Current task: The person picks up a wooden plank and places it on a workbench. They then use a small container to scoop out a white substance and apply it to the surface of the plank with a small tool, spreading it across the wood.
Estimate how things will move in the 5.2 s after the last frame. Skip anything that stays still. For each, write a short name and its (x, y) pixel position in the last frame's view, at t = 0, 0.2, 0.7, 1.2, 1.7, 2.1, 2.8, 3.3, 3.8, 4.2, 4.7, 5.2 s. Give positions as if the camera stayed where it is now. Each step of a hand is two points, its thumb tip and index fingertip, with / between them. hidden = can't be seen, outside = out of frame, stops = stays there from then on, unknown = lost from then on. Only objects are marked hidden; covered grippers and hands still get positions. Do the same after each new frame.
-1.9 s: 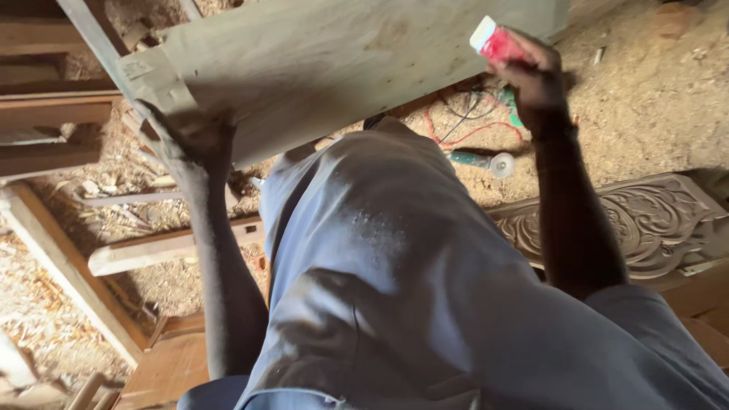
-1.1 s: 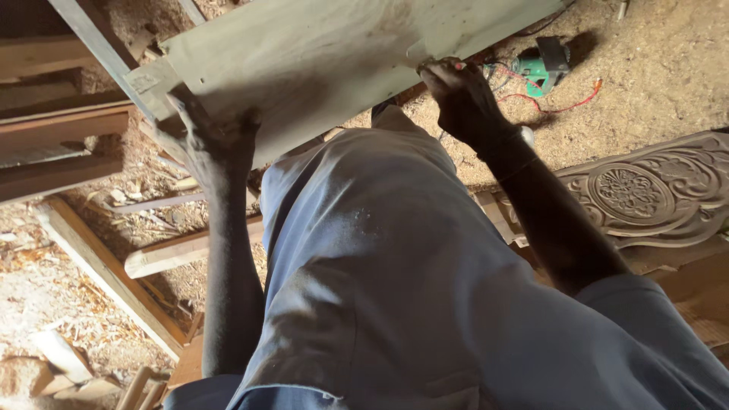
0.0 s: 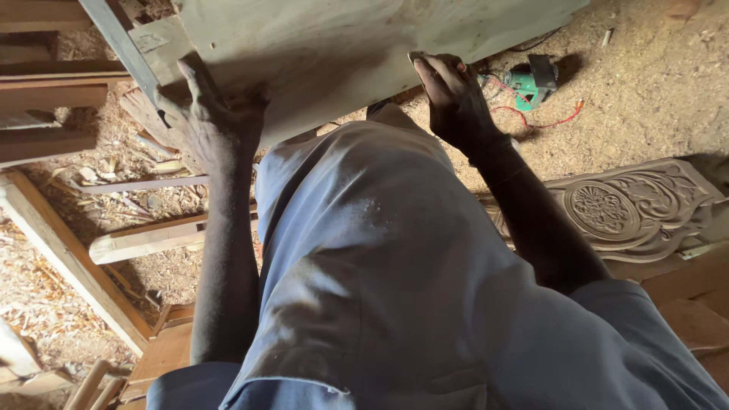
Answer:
red and white plastic scraper: (424, 61) (422, 67) (462, 40) (419, 65) (418, 84) (434, 88) (440, 80) (454, 74) (464, 65) (450, 78) (451, 79) (431, 71)
wide grey wooden plank: (347, 40) (345, 40) (344, 45) (338, 43) (340, 47) (338, 43) (337, 48) (343, 50) (350, 46) (355, 48) (355, 49) (363, 44)
left hand: (268, 88)/(178, 58) (269, 85)/(170, 56) (266, 86)/(172, 56) (264, 80)/(148, 40) (268, 88)/(171, 42) (263, 87)/(175, 52) (263, 89)/(167, 52) (263, 91)/(172, 54) (270, 85)/(170, 42) (260, 92)/(170, 55) (260, 92)/(166, 48) (266, 85)/(166, 54)
right hand: (433, 82)/(420, 60) (419, 99)/(413, 64) (460, 54)/(457, 52) (425, 75)/(415, 57) (424, 110)/(412, 87) (443, 115)/(433, 87) (449, 87)/(438, 73) (464, 105)/(451, 77) (479, 84)/(461, 55) (466, 94)/(445, 74) (469, 89)/(452, 75) (426, 89)/(427, 81)

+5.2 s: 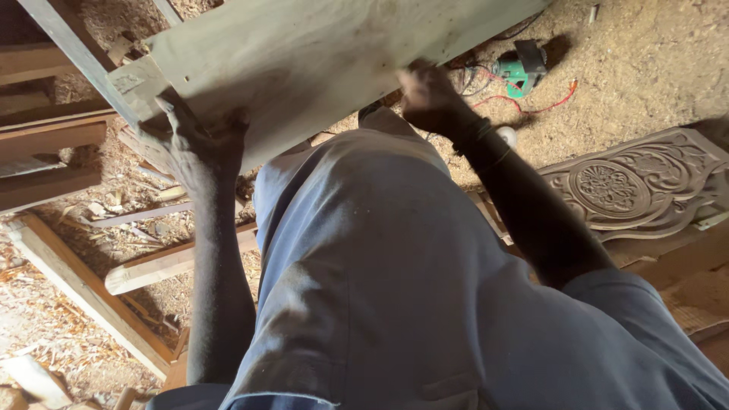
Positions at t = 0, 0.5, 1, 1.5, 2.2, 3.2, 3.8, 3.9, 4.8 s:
red and white plastic scraper: (408, 76) (408, 42) (433, 36) (395, 50) (473, 7) outside outside outside outside
wide grey wooden plank: (336, 59) (338, 56) (355, 40) (356, 34) (368, 23) (357, 15) stops
left hand: (246, 111)/(147, 93) (245, 110)/(152, 90) (244, 105)/(151, 80) (249, 110)/(148, 92) (241, 101)/(147, 94) outside outside outside outside
right hand: (406, 93)/(405, 86) (425, 61)/(409, 43) (443, 47)/(433, 27) (402, 68)/(386, 45) (482, 27)/outside outside outside (531, 9)/outside outside

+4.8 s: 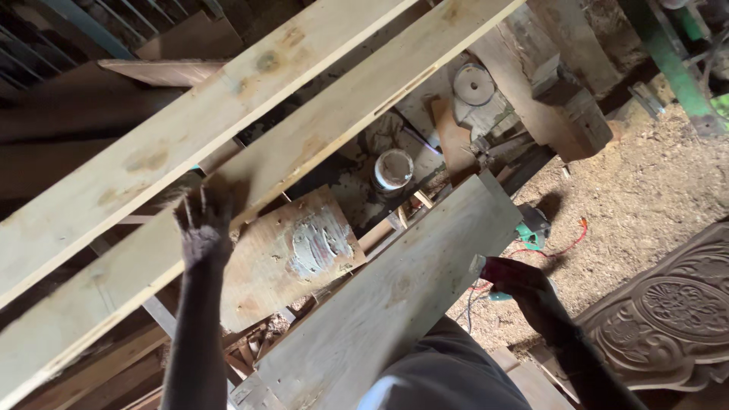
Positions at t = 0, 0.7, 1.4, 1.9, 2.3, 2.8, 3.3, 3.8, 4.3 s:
red and white plastic scraper: (492, 270) (491, 265) (474, 289) (477, 298) (511, 277) (465, 251) (460, 268) (437, 262) (460, 233)
long yellowish mortised beam: (256, 180) (230, 191) (222, 198) stops
left hand: (219, 222)/(230, 188) (201, 239)/(173, 223) (321, 342)/(285, 323) (395, 356)/(373, 325) (354, 364)/(323, 357) (299, 409)/outside outside stops
right hand: (503, 281)/(489, 260) (503, 276)/(489, 257) (479, 301)/(472, 281) (491, 317)/(478, 284) (528, 293)/(522, 270) (477, 259)/(462, 247) (473, 273)/(459, 272) (441, 265)/(436, 266) (458, 235)/(459, 236)

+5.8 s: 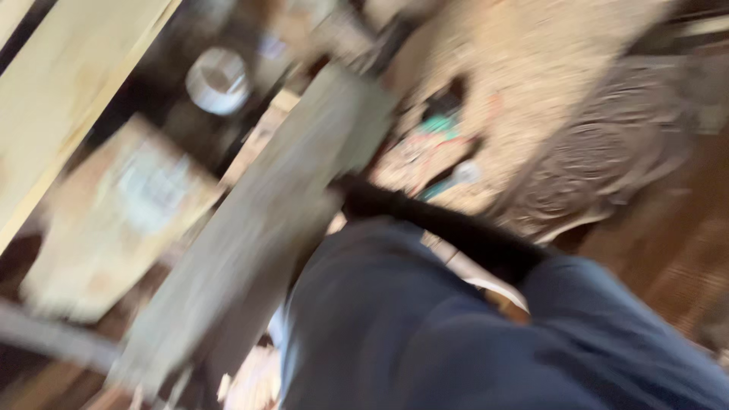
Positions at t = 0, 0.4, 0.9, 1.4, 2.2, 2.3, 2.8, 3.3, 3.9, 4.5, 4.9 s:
red and white plastic scraper: hidden (319, 179) (343, 182) (317, 178) (318, 190) (324, 193) (316, 193) (309, 182) (339, 157) (332, 168) (304, 202)
wide grey wooden plank: (260, 228) (278, 226) (274, 227) stops
left hand: (195, 348)/(146, 377) (195, 365)/(157, 390) (195, 370)/(167, 385) (222, 369)/(164, 384) (219, 370)/(156, 387) (219, 368)/(158, 384) (218, 372)/(164, 386) (217, 369)/(161, 386) (219, 373)/(162, 386) (217, 370)/(155, 391) (219, 372)/(164, 386)
right hand: (344, 209)/(341, 203) (345, 189)/(318, 178) (368, 185)/(336, 179) (329, 190)/(322, 184) (331, 201)/(313, 194) (337, 197)/(320, 194) (325, 202)/(316, 195) (327, 184)/(304, 181) (351, 161)/(339, 156) (337, 175)/(322, 168) (322, 214)/(300, 205)

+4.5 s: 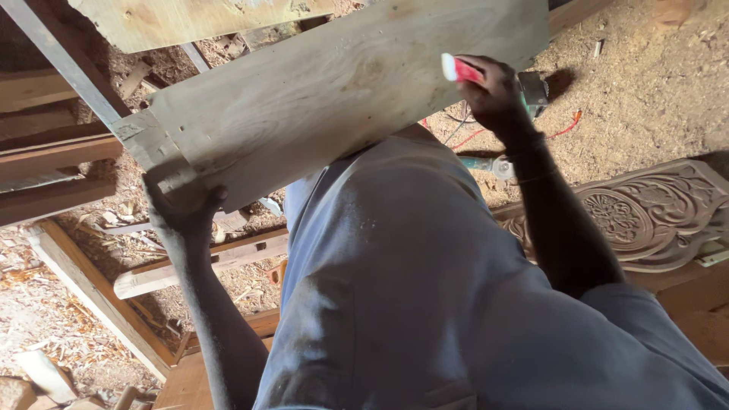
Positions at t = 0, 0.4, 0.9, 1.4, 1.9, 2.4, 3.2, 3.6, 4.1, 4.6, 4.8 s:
red and white plastic scraper: (461, 69) (419, 85) (454, 72) (406, 114) (387, 102) (420, 97) (425, 115) (416, 139) (377, 142) (416, 135) (408, 138)
wide grey wooden plank: (339, 91) (344, 91) (342, 91) (332, 95) (326, 101) (334, 98) stops
left hand: (229, 190)/(161, 170) (230, 193)/(173, 172) (230, 192)/(174, 173) (228, 193)/(155, 169) (226, 193)/(147, 171) (226, 189)/(144, 177) (221, 183)/(158, 170) (224, 184)/(164, 167) (222, 190)/(152, 170) (222, 192)/(156, 170) (223, 192)/(151, 165)
right hand: (461, 81)/(450, 62) (426, 110)/(413, 85) (459, 83)/(453, 74) (413, 125)/(400, 106) (397, 134)/(383, 107) (422, 110)/(419, 99) (440, 136)/(427, 112) (432, 158)/(415, 137) (380, 154)/(382, 157) (425, 161)/(415, 133) (415, 165)/(402, 142)

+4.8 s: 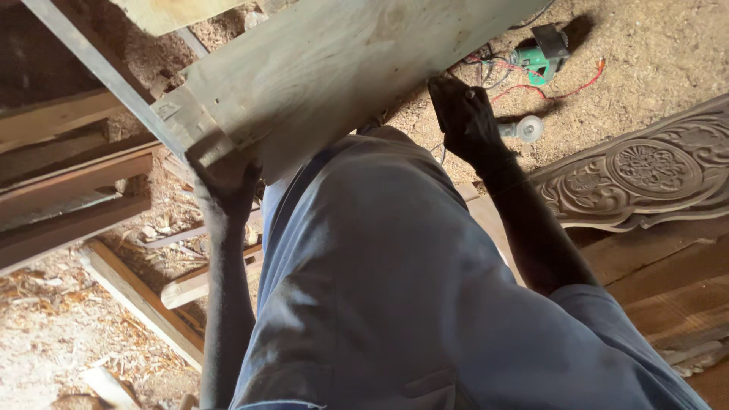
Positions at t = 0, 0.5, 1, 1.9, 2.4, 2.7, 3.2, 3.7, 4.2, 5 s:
red and white plastic scraper: (436, 82) (440, 79) (389, 71) (364, 102) (400, 102) (396, 111) (383, 113) outside outside outside
wide grey wooden plank: (359, 51) (358, 55) (353, 56) (351, 57) (350, 57) (352, 58) (351, 53) (341, 47) (357, 52) (357, 52)
left hand: (258, 165)/(188, 146) (257, 167)/(184, 150) (259, 166)/(185, 152) (256, 167)/(196, 150) (257, 167)/(183, 153) (258, 168)/(187, 151) (257, 167)/(189, 149) (247, 147)/(170, 135) (358, 117)/(319, 56) (366, 95)/(325, 41)
right hand: (447, 112)/(431, 87) (447, 97)/(434, 84) (407, 90)/(389, 68) (372, 107)/(357, 94) (418, 123)/(396, 104) (414, 133)/(394, 111) (393, 135)/(385, 125) (442, 22)/outside outside outside

